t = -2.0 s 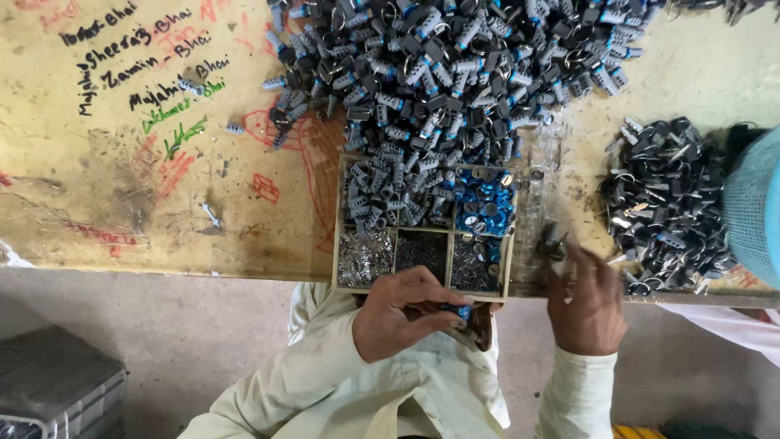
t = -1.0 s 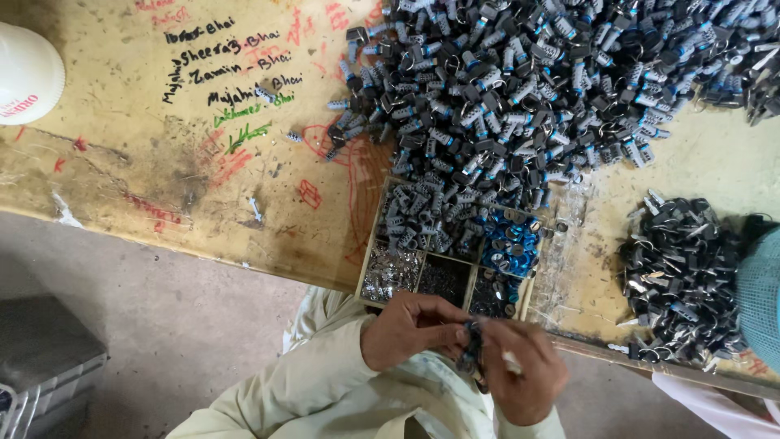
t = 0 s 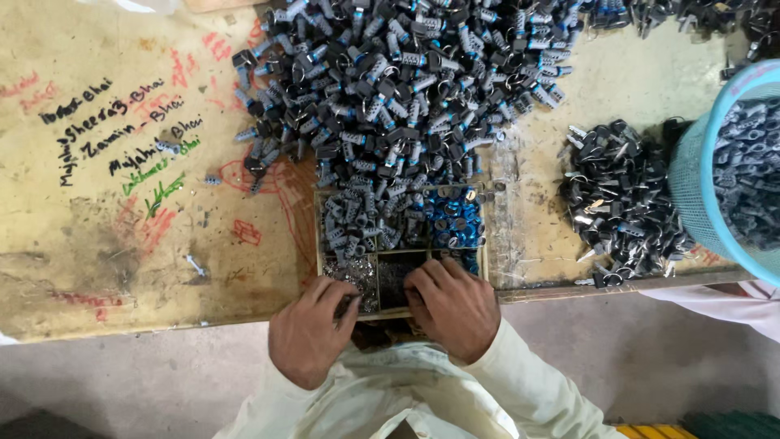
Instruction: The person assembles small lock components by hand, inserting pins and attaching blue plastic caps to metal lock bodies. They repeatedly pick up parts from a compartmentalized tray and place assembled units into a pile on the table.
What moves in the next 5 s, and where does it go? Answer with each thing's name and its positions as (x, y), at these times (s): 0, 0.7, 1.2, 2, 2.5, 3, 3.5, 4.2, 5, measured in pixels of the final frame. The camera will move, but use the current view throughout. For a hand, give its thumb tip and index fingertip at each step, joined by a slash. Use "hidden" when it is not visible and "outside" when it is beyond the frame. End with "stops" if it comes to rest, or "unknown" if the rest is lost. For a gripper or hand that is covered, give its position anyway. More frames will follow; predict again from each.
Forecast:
tiny metal lock shutter assembly: hidden hidden hidden hidden hidden (414, 294) (418, 305) (415, 316) (441, 302)
left hand: (357, 301)/(350, 293) (364, 301)/(357, 288) (369, 299)/(362, 287) (363, 304)/(359, 289) (386, 309)/(382, 293) (401, 304)/(405, 293) (409, 309)/(413, 302) (409, 320)/(414, 311) (430, 307)/(437, 311)
right hand: (411, 296)/(413, 285) (401, 305)/(408, 297) (396, 302)/(402, 287) (371, 304)/(376, 286) (386, 310)/(386, 289) (424, 296)/(424, 295) (429, 305)/(428, 308) (453, 302)/(461, 290) (452, 313)/(465, 302)

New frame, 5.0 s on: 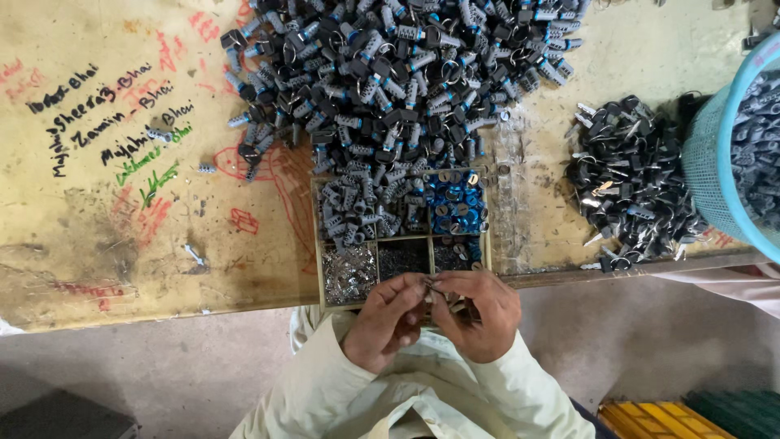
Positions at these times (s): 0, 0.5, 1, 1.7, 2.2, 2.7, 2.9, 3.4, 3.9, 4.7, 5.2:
grey slotted lock cylinder: hidden hidden hidden hidden hidden (404, 220) (398, 224) (402, 237) (430, 311) (416, 305) (407, 306)
tiny metal lock shutter assembly: (428, 284) (419, 280) (415, 280) (383, 299) (382, 293) (389, 292) (389, 292) (390, 294) (413, 313) stops
left hand: (418, 288)/(426, 293) (409, 283)/(421, 285) (406, 284)/(413, 291) (380, 308)/(388, 301) (380, 301)/(378, 291) (386, 300)/(382, 289) (387, 300)/(383, 289) (387, 301)/(384, 291) (404, 319)/(401, 310) (413, 325)/(405, 306) (408, 326)/(413, 304)
right hand: (438, 295)/(449, 285) (424, 292)/(435, 283) (418, 289)/(429, 284) (396, 308)/(389, 298) (404, 219)/(407, 207) (412, 229)/(412, 212) (405, 232)/(405, 217) (413, 255)/(417, 243) (427, 321)/(431, 297) (430, 317)/(430, 297) (455, 288)/(457, 279)

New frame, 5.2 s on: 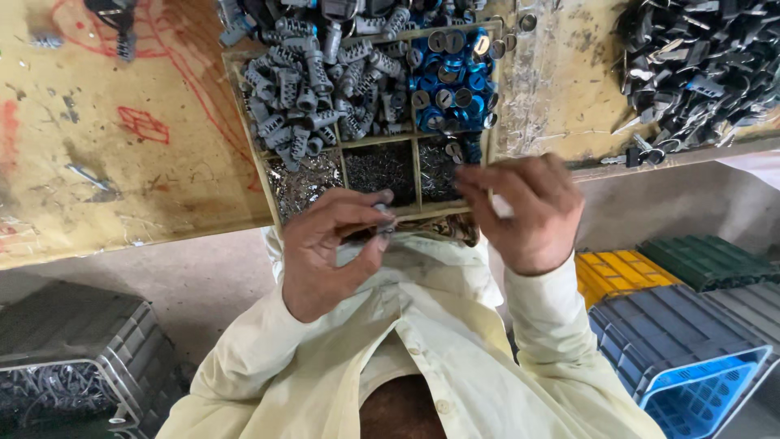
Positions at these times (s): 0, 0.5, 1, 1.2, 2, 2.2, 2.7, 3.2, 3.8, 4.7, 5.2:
grey slotted lock cylinder: (384, 219) (439, 225) (428, 221) (429, 218) (428, 232) (426, 258) (448, 254) (408, 237) (470, 207) (540, 144) (540, 144)
blue lock cap: hidden (454, 202) (441, 211) (443, 211) (432, 229) (431, 258) (457, 256) (418, 237) (464, 198) (536, 137) (536, 137)
pair of black keys on a ring: hidden hidden hidden hidden hidden hidden (650, 140) (426, 208) (490, 198) (534, 116) (534, 116)
tiny metal lock shutter assembly: (386, 227) (443, 224) (435, 220) (437, 216) hidden hidden hidden hidden hidden hidden hidden
left hand: (387, 244)/(392, 217) (429, 236)/(442, 207) (429, 228)/(446, 204) (427, 230)/(437, 199) (432, 241)/(444, 211) (429, 264)/(443, 236) (461, 264)/(473, 236) (420, 247)/(428, 232) (387, 248)/(391, 231) (337, 214)/(323, 202) (352, 216)/(352, 202)
right hand: (449, 188)/(454, 179) (468, 201)/(476, 191) (455, 216)/(467, 199) (458, 221)/(473, 203) (460, 234)/(463, 223) (454, 253)/(466, 240) (643, 117)/(689, 117) (458, 234)/(486, 208) (489, 218)/(536, 191) (397, 194)/(392, 177) (402, 206)/(402, 194)

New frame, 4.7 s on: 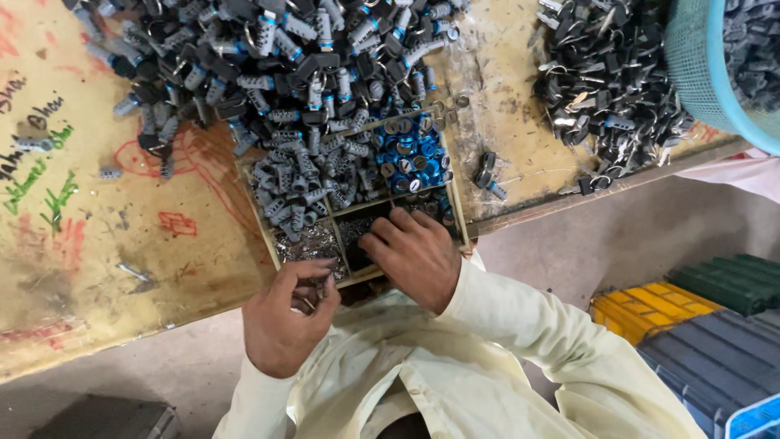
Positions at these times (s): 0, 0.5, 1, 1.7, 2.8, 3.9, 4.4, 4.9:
grey slotted lock cylinder: hidden hidden hidden hidden hidden (354, 200) (405, 291) (380, 277)
tiny metal lock shutter assembly: hidden (346, 275) (383, 270) (378, 282) (411, 261) (345, 282) (377, 294) (373, 293)
left hand: (331, 282)/(318, 273) (340, 280)/(338, 268) (370, 278)/(375, 259) (372, 294)/(372, 279) (397, 268)/(412, 265) (343, 293)/(340, 281) (371, 301)/(365, 292) (384, 293)/(367, 282)
right hand: (379, 258)/(371, 244) (383, 267)/(380, 256) (397, 272)/(397, 265) (398, 262)/(406, 251) (418, 268)/(427, 262) (355, 213)/(357, 196) (409, 291)/(413, 275) (403, 284)/(393, 270)

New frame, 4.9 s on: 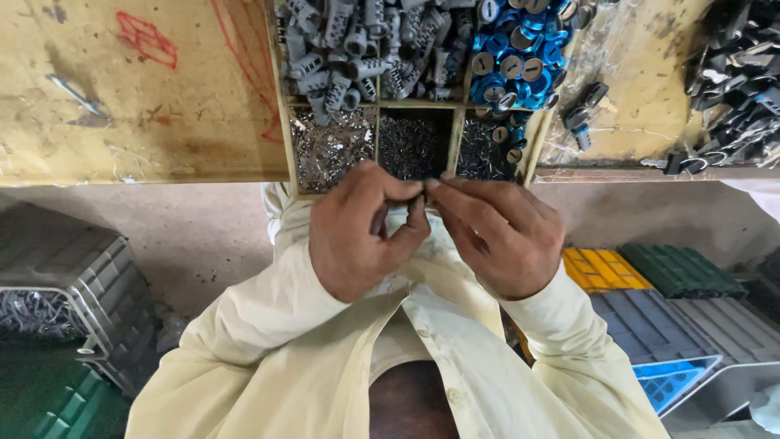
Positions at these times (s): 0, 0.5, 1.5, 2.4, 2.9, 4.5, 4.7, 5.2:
grey slotted lock cylinder: (583, 138) (583, 138) (583, 138) (561, 180) (440, 193) hidden hidden hidden
blue lock cap: (580, 129) (580, 129) (580, 129) (495, 168) (443, 192) hidden hidden hidden
pair of black keys on a ring: (585, 106) (585, 106) (585, 106) (532, 200) (446, 215) hidden hidden hidden
grey slotted lock cylinder: (425, 193) (410, 199) (474, 217) (488, 239) (426, 242) hidden hidden hidden
blue lock cap: hidden hidden (478, 215) (499, 242) hidden hidden hidden hidden
left hand: (422, 212)/(409, 195) (411, 226)/(423, 198) (465, 234)/(482, 196) (479, 247)/(491, 223) (419, 243)/(432, 231) (349, 172)/(345, 160) stops
right hand: (448, 207)/(449, 190) (470, 165)/(482, 155) (488, 230)/(487, 212) (547, 230)/(577, 204) (454, 242)/(482, 220) unknown

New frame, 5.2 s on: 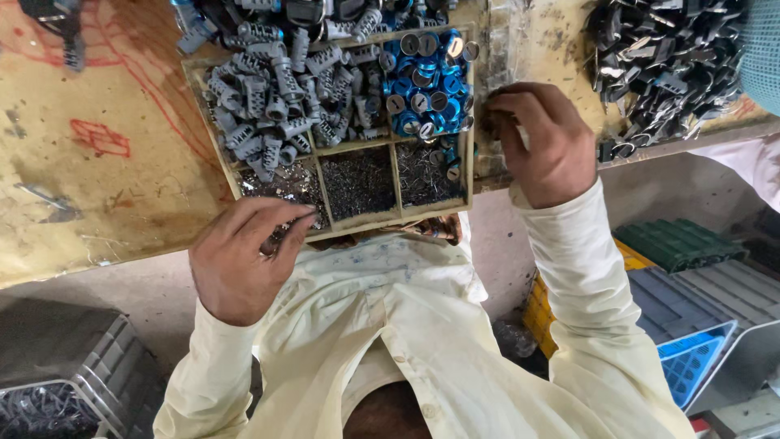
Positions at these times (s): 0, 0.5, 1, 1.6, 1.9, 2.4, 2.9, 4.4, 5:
left hand: (307, 221)/(299, 212) (307, 217)/(300, 208) (308, 219)/(300, 211) (309, 225)/(300, 216) (310, 225)/(300, 215) (304, 231)/(297, 212) (319, 242)/(314, 229) (370, 245)/(374, 222) (370, 246)/(376, 231)
right hand: (497, 109)/(499, 94) (484, 169)/(480, 137) (509, 167)/(511, 147) (450, 166)/(447, 155) (471, 164)/(465, 159) (489, 157)/(500, 138) (487, 163)/(485, 150) (406, 243)/(407, 235) (402, 247)/(402, 238)

